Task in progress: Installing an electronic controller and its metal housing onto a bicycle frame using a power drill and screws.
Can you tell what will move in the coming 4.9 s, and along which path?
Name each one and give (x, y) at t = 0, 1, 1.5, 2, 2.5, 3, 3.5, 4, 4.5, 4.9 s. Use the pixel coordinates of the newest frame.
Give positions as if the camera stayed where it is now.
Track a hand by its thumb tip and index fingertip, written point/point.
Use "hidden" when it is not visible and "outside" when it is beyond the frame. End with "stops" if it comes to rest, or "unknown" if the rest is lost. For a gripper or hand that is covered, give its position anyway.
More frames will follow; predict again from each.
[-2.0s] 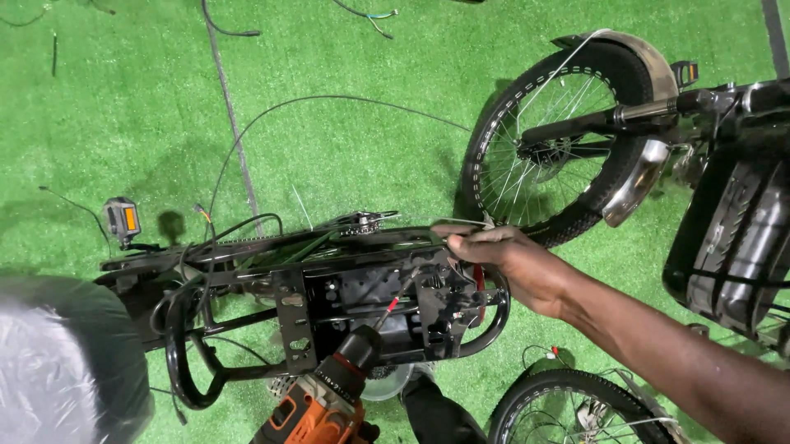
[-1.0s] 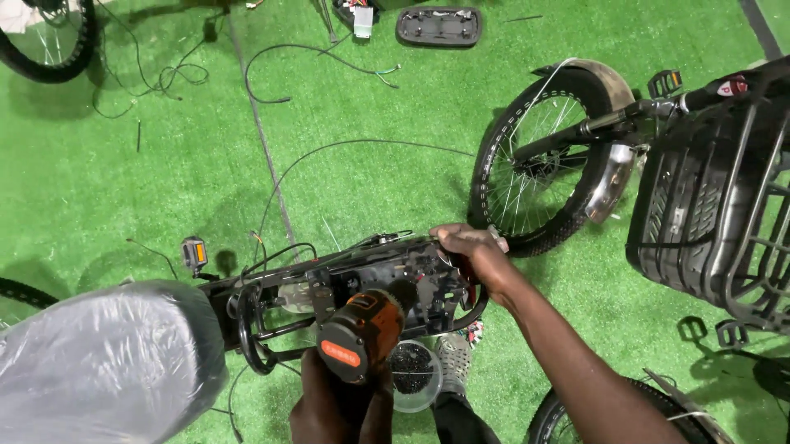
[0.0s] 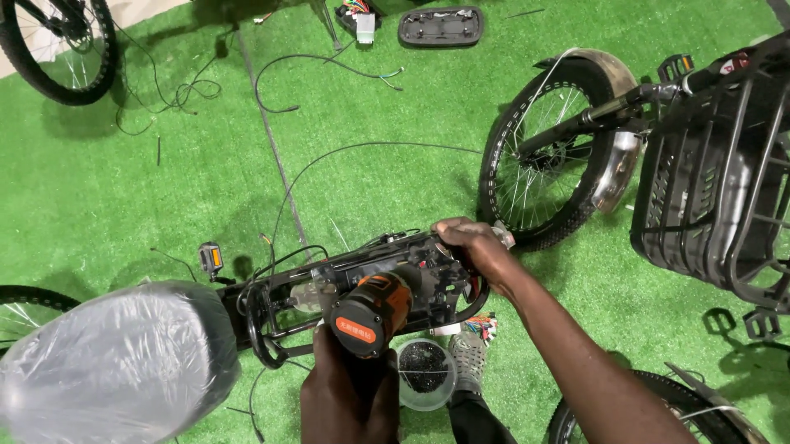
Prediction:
orange and black cordless drill: (370, 313) (393, 285) (401, 290) (398, 289) (401, 302) (402, 293) (395, 289) (399, 269) (371, 288) (492, 341)
left hand: (388, 361)/(354, 337) (383, 336)/(359, 271) (389, 347)/(353, 275) (360, 294)/(389, 298) (416, 335)/(367, 302) (395, 339)/(381, 295) (357, 352)/(348, 269) (335, 248)/(392, 213) (305, 313)/(328, 245) outside/(439, 366)
right hand: (439, 233)/(433, 227) (438, 234)/(432, 235) (443, 231)/(435, 234) (440, 234)/(434, 236) (439, 234)/(432, 235) (444, 238)/(436, 233) (448, 236)/(446, 228) (449, 235)/(443, 234) (464, 264)/(471, 250) (447, 365)/(454, 327)

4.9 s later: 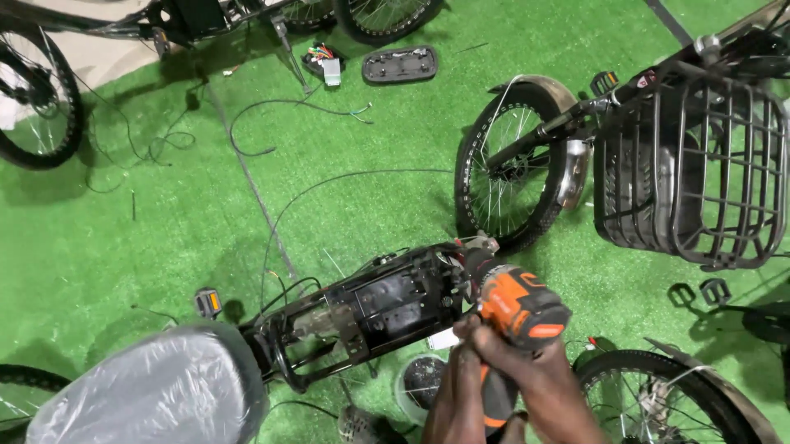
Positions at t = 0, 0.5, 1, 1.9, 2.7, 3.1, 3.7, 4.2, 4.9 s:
orange and black cordless drill: (513, 308) (513, 287) (508, 290) (503, 276) (476, 249) (473, 261) (491, 276) (480, 280) (462, 287)
left hand: (528, 407)/(477, 334) (412, 264)/(409, 249) (436, 261)/(416, 247) (431, 264)/(416, 245) (440, 259)/(421, 248) (441, 262)/(421, 248) (432, 263)/(420, 242) (444, 268)/(427, 246) (430, 267)/(421, 245)
right hand: (480, 337)/(478, 307) (506, 322)/(491, 270) (511, 320)/(492, 290) (532, 276)/(489, 261) (467, 214)/(465, 216) (475, 243)/(470, 240) (529, 290)/(511, 256) (492, 313)/(503, 318) (455, 335)/(466, 350)

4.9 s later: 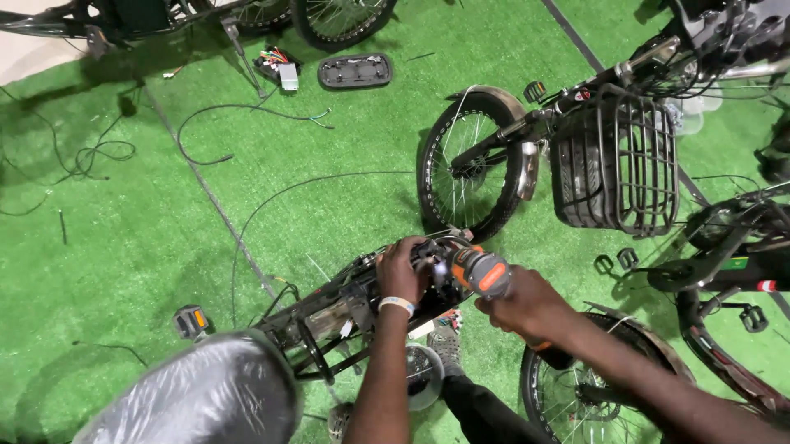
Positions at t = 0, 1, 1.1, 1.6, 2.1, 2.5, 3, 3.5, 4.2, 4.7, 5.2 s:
orange and black cordless drill: (479, 271) (456, 421) (450, 417) (464, 401) (443, 398) stops
left hand: (428, 262)/(419, 244) (414, 397)/(414, 386) (416, 397)/(410, 390) (412, 360)/(413, 356) (407, 371)/(406, 360) (401, 363)/(398, 360) (406, 363)/(398, 356) (403, 366)/(401, 359) (400, 365)/(398, 363) (408, 374)/(408, 372) (435, 422)/(436, 415)
right hand: (483, 310)/(492, 320) (436, 438)/outside (438, 435)/(450, 440) (455, 414)/(471, 414) (427, 371)/(429, 373) (410, 361)/(413, 359) (408, 360)/(407, 357) (404, 359)/(407, 358) (409, 361)/(411, 361) (427, 390)/(425, 390) (440, 420)/(440, 418)

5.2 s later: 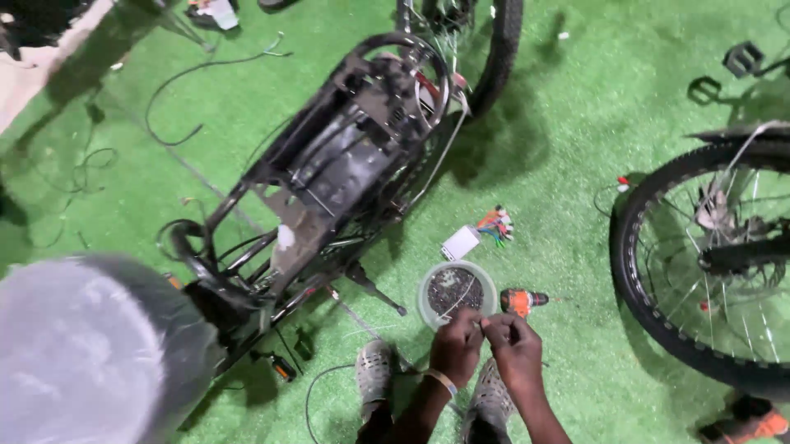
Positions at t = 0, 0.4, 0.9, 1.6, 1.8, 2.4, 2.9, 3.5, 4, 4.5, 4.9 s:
small screw: (479, 323) (440, 306) (400, 253) (333, 163) (312, 154) (290, 188) (268, 220) (298, 223) hidden hidden hidden
left hand: (479, 327)/(480, 318) (385, 322)/(376, 296) (292, 235)/(279, 226) (279, 228)/(276, 217) (285, 235)/(279, 221) (275, 239)/(283, 222) (292, 239)/(293, 222) (294, 238)/(294, 221) (308, 228)/(293, 223) (291, 231)/(304, 224) (296, 237)/(311, 231)
right hand: (486, 323)/(487, 321) (447, 309)/(444, 311) (369, 201)/(370, 199) (347, 176)/(341, 165) (320, 163)/(321, 152) (291, 194)/(296, 185) (277, 223)/(272, 218) (302, 225)/(309, 221) (315, 229)/(332, 218) (346, 236)/(350, 242) (333, 238)/(340, 229)

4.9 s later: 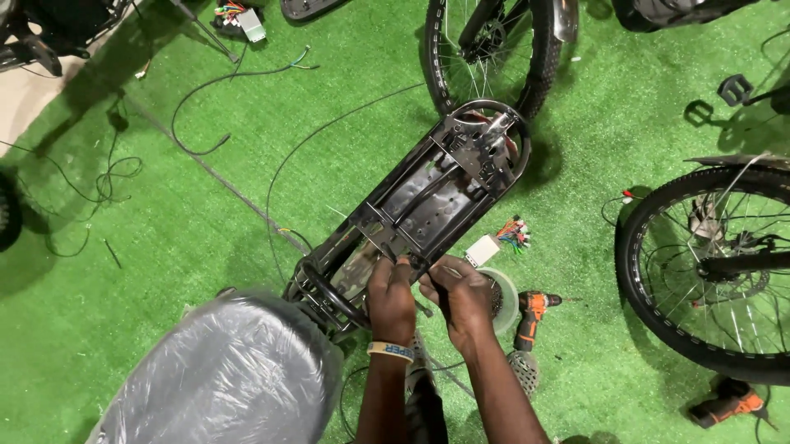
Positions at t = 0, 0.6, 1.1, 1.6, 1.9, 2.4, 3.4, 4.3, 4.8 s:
left hand: (400, 267)/(403, 259) (404, 262)/(397, 253) (413, 259)/(409, 259) (407, 260)/(415, 267) (389, 258)/(405, 279) (397, 253)/(410, 261) (399, 254)/(396, 278) (367, 258)/(370, 268) (390, 258)/(391, 249)
right hand: (432, 268)/(434, 259) (415, 273)/(416, 256) (417, 286)/(408, 262) (417, 269)/(417, 264) (415, 265)/(412, 257) (420, 274)/(443, 269) (436, 249)/(427, 250) (531, 306)/(535, 315) (521, 303)/(537, 312)

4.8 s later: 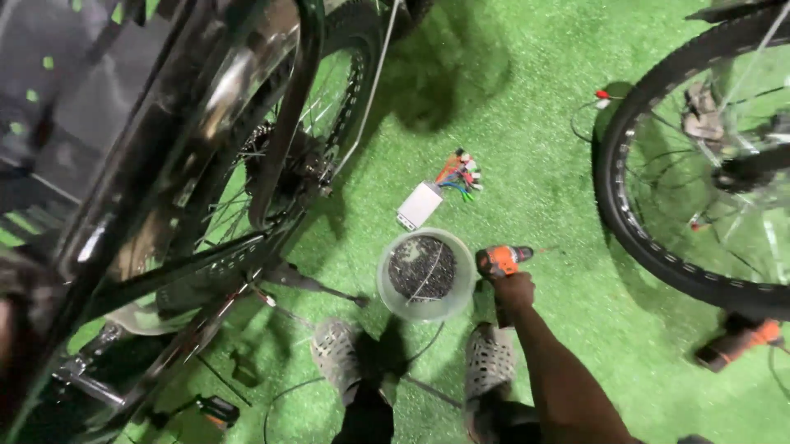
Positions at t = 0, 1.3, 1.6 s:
left hand: (64, 290)/(108, 259) (36, 316)/(76, 267) (51, 306)/(84, 266)

